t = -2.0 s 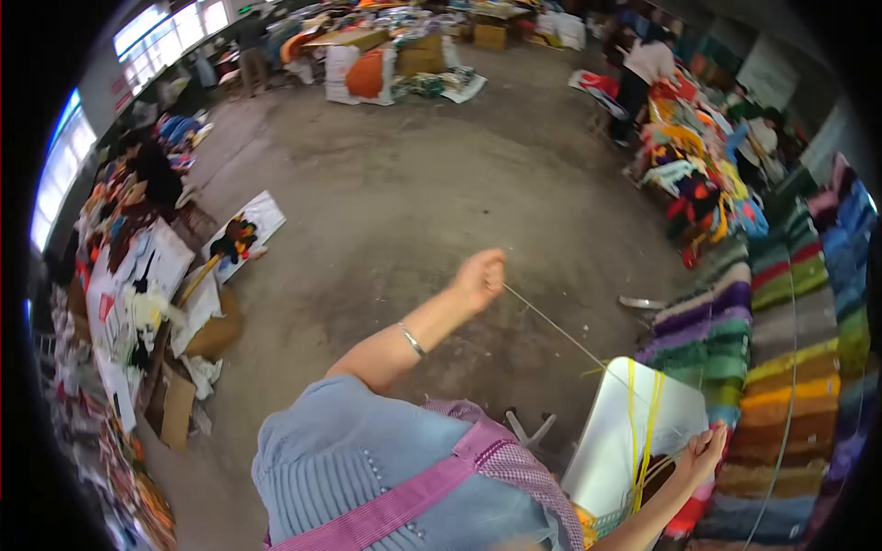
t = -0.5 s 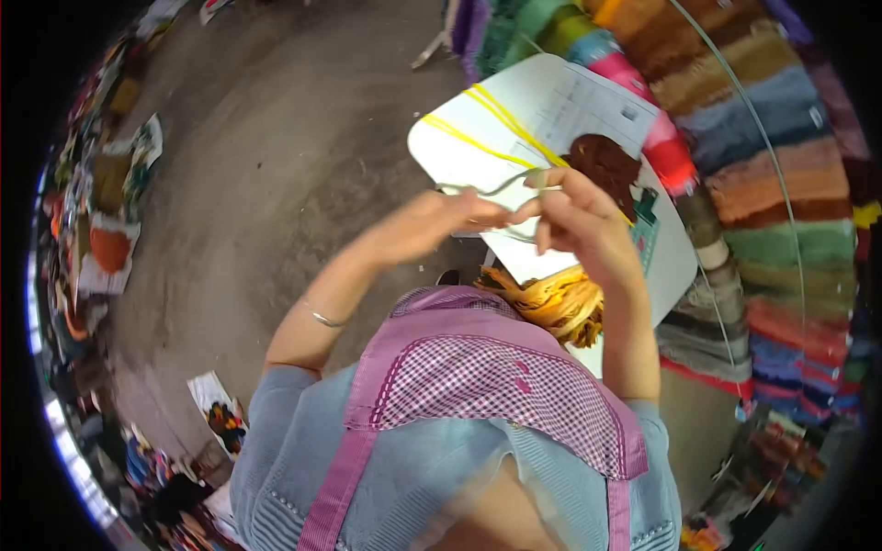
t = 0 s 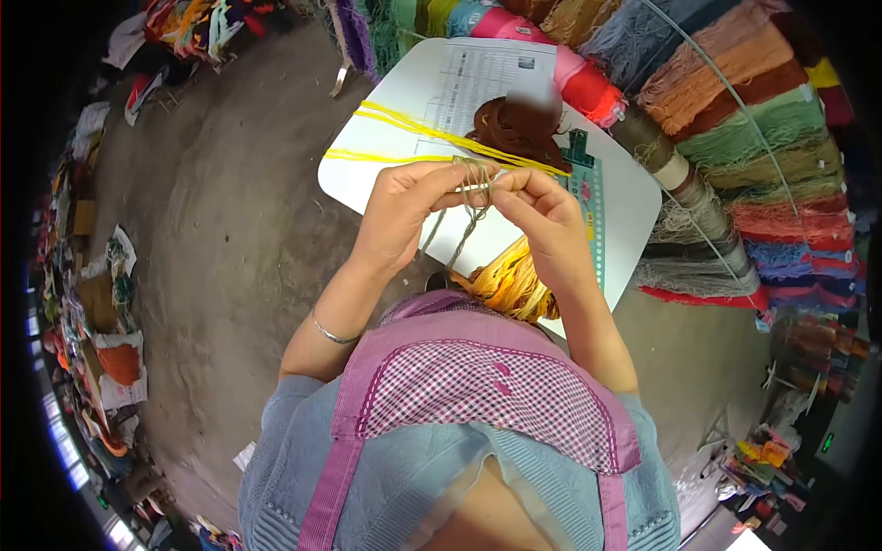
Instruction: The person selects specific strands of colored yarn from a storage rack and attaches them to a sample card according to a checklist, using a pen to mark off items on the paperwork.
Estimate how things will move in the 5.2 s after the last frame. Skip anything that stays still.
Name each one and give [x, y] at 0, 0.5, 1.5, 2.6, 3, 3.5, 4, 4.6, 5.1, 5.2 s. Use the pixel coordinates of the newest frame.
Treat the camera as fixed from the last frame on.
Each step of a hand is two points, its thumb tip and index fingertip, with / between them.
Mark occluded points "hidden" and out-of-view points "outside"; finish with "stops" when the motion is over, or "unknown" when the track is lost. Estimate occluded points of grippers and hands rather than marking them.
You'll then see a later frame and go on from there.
gray-green yarn strands: [473, 197] [487, 190] [490, 192] [393, 222] [481, 194] [540, 179] [547, 180] [541, 178] [436, 155] [419, 157]
left hand: [459, 171]/[483, 169] [482, 163]/[501, 163] [482, 178]/[500, 174] [167, 240]/[166, 251] [393, 165]/[401, 166] [539, 180]/[543, 182] [543, 181]/[544, 186] [525, 165]/[540, 168] [351, 123]/[341, 138] [302, 130]/[317, 132]
right hand: [501, 193]/[499, 192] [506, 194]/[500, 186] [498, 205]/[500, 193] [811, 299]/[810, 307] [688, 217]/[688, 205] [553, 184]/[557, 181] [549, 193]/[556, 183] [545, 195]/[555, 181] stops

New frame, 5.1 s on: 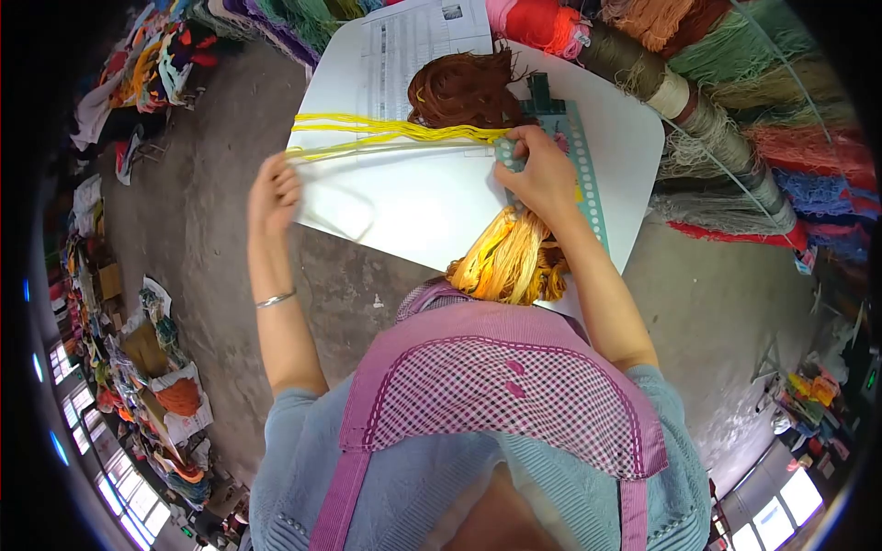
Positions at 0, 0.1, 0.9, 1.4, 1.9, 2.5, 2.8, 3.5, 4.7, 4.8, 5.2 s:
gray-green yarn strands: [379, 149] [368, 153] [424, 179] [489, 263] [513, 144] [517, 149] [516, 147] [516, 146] [373, 118] [369, 143] [369, 143]
left hand: [281, 151]/[275, 171] [243, 173]/[258, 169] [360, 170]/[409, 155] [173, 262]/[176, 246] [439, 118]/[467, 132] [509, 144]/[514, 156] [512, 142]/[516, 151] [513, 151]/[516, 148] [243, 108]/[257, 97] [215, 139]/[228, 124] [259, 172]/[277, 157]
right hand: [501, 164]/[516, 136] [501, 167]/[514, 139] [412, 189]/[412, 191] [829, 259]/[826, 259] [608, 157]/[602, 156] [542, 149]/[542, 144] [526, 160]/[534, 149] [525, 160]/[538, 147] [531, 164]/[550, 138] [590, 117]/[607, 101] unknown

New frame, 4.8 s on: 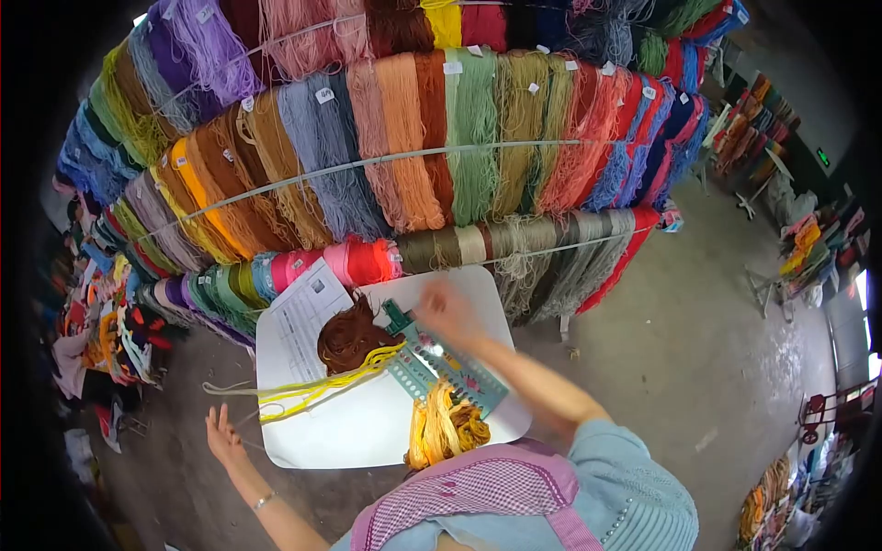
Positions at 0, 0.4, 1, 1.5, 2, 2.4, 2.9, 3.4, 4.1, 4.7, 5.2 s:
olive-green yarn strands: hidden hidden [499, 106] [425, 169] [357, 318] [337, 381] [311, 468] [316, 417] [486, 361] [390, 335] [387, 344]
left hand: [207, 414]/[212, 403] [248, 435]/[256, 423] [255, 429]/[263, 418] [282, 374]/[306, 358] [296, 344]/[346, 318] [290, 404]/[300, 403] [314, 488]/[341, 469] [255, 439]/[276, 454] [299, 401]/[297, 395] [334, 363]/[348, 371] [228, 396]/[236, 395]
right hand: [418, 313]/[423, 294] [521, 106]/[531, 102] [499, 104]/[510, 104] [413, 193]/[427, 182] [345, 375]/[343, 369] [343, 411]/[341, 412] [299, 463]/[304, 463] [397, 366]/[403, 366] [627, 199]/[623, 200] [451, 300]/[458, 301] [536, 287]/[544, 291]

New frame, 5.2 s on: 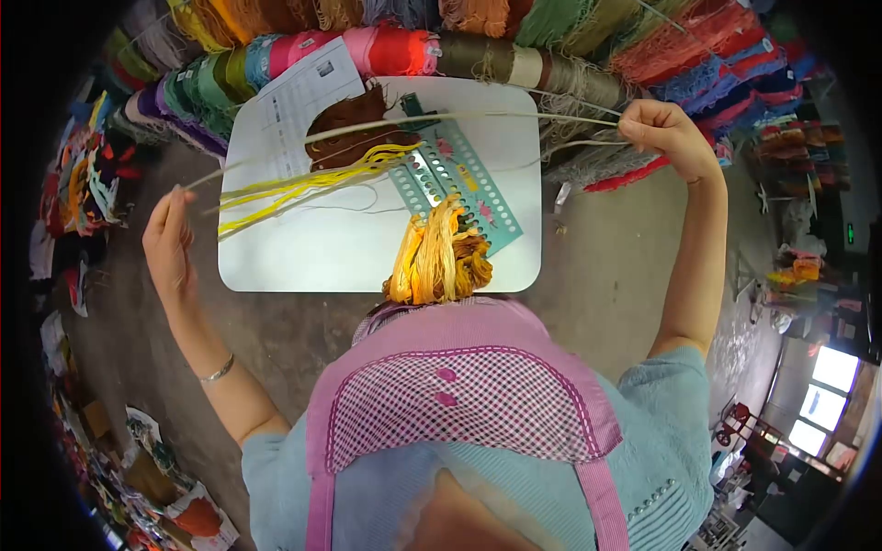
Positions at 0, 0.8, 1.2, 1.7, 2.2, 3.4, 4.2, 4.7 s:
olive-green yarn strands: [427, 117] [366, 182] [367, 214] [289, 238] [236, 232] [475, 125] [477, 142] [432, 155]
left hand: [178, 191]/[190, 190] [186, 250]/[196, 252] [186, 276]/[194, 280] [150, 285]/[160, 288] [136, 288]/[149, 287] [196, 225]/[196, 218] [368, 154]/[378, 152] [413, 153]/[415, 150]
right hand: [624, 124]/[628, 133] [569, 149]/[567, 151] [557, 145]/[559, 150] [496, 133]/[493, 122] [341, 223]/[352, 223] [737, 130]/[730, 131] [592, 101]/[586, 102] [439, 144]/[437, 141]

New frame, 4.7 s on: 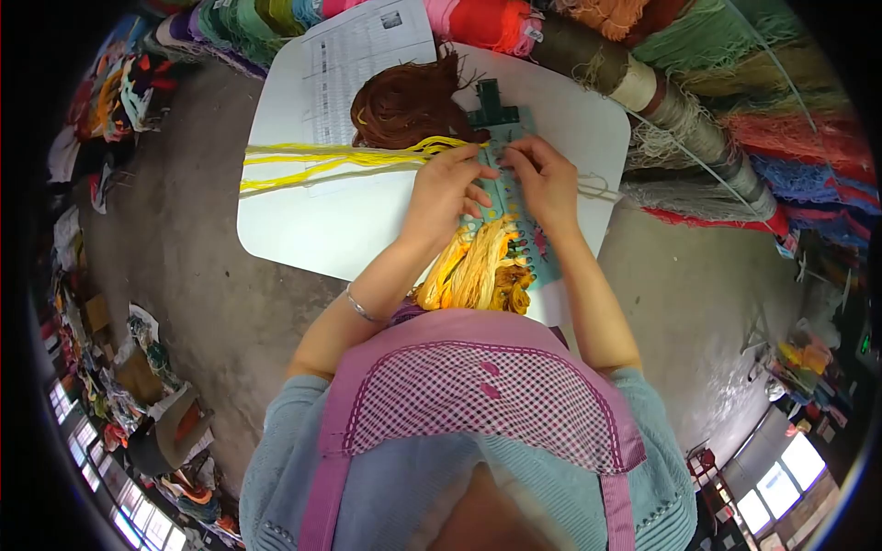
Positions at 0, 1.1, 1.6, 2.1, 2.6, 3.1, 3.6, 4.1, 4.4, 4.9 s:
teal perforated yarn sample card: [507, 190] [519, 193] [510, 193] [507, 192] [496, 189] [493, 182] [493, 179] [502, 191] [508, 212] [508, 212]
olive-green yarn strands: [499, 150] [519, 158] [510, 160] [509, 164] [435, 152] [357, 150] [359, 157] stops
left hand: [480, 164]/[483, 152] [493, 156]/[498, 158] [470, 162]/[476, 159] [462, 158]/[477, 161] [343, 162]/[338, 178] [188, 182]/[186, 174] outside unknown
right hand: [514, 155]/[511, 150] [502, 166]/[507, 155] [495, 170]/[502, 157] [490, 176]/[500, 152] [491, 172]/[512, 143] [492, 170]/[514, 145] [489, 166]/[501, 151] [493, 167]/[502, 159] [480, 145]/[501, 136] unknown

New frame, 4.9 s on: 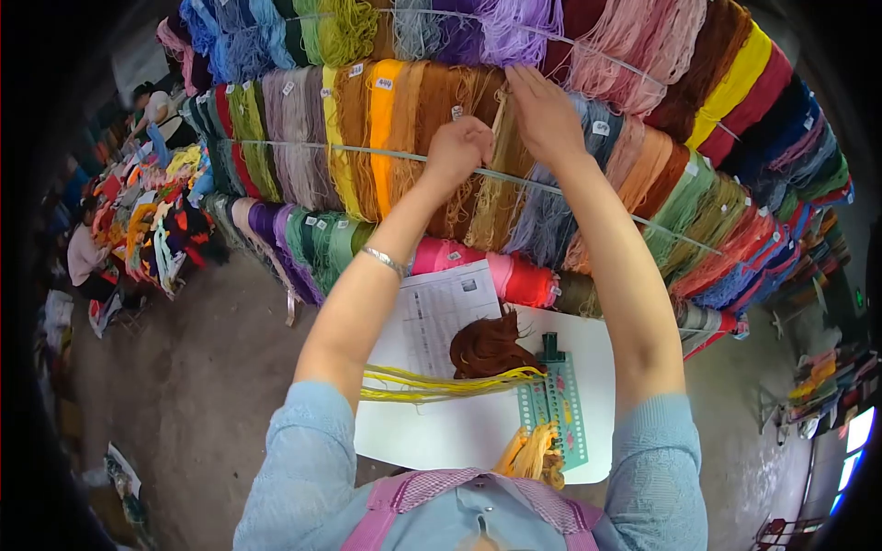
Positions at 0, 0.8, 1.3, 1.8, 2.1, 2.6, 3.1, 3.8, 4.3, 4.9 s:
tan yarn strands: [496, 127] [415, 250] [321, 424] [524, 307] [550, 358] [526, 352] [526, 232] [620, 391] [609, 396] [251, 404]
left hand: [492, 134]/[493, 139] [350, 361]/[351, 357] [335, 402]/[334, 406] [483, 227]/[479, 221] [513, 97]/[498, 89] [499, 109]/[495, 110] [523, 242]/[521, 239] [491, 185]/[476, 196] [591, 432]/[601, 410] [137, 435]/[146, 451]

